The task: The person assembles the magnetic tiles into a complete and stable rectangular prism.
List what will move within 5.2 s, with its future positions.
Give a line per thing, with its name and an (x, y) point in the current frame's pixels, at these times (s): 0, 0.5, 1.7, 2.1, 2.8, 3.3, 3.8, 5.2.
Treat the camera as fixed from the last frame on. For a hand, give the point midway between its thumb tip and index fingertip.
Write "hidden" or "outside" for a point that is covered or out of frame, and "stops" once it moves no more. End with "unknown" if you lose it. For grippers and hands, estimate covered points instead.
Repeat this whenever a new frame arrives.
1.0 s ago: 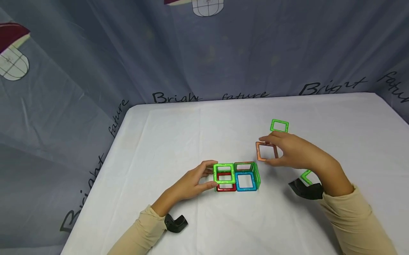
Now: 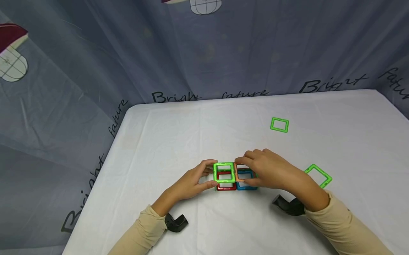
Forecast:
green square magnetic tile: (279, 125) (279, 125) (279, 125) (279, 125) (279, 125) (279, 125) (278, 129) (265, 147)
right hand: (244, 174) (242, 175) (243, 174) (243, 175) (270, 127) (284, 120) (282, 127) (270, 143)

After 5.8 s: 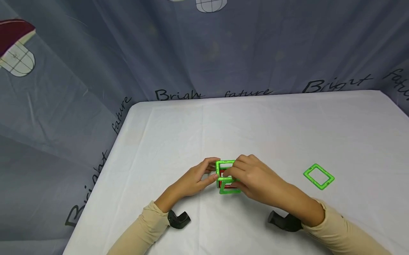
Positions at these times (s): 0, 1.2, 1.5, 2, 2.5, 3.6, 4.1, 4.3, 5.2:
green square magnetic tile: (319, 176) (319, 176) (319, 176) (319, 176) (319, 176) (302, 174) (295, 173) (287, 173) (251, 194)
right hand: (235, 181) (239, 175) (245, 173) (239, 183) (245, 179) unknown

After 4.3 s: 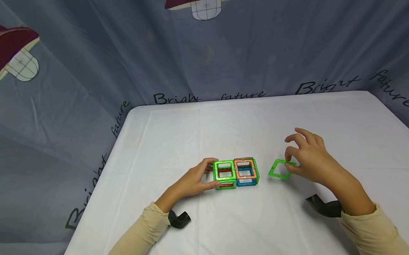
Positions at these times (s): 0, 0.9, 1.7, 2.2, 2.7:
green square magnetic tile: (282, 169) (249, 190) (246, 183) stops
right hand: (294, 165) (257, 183) (257, 178) (256, 179) (253, 172)

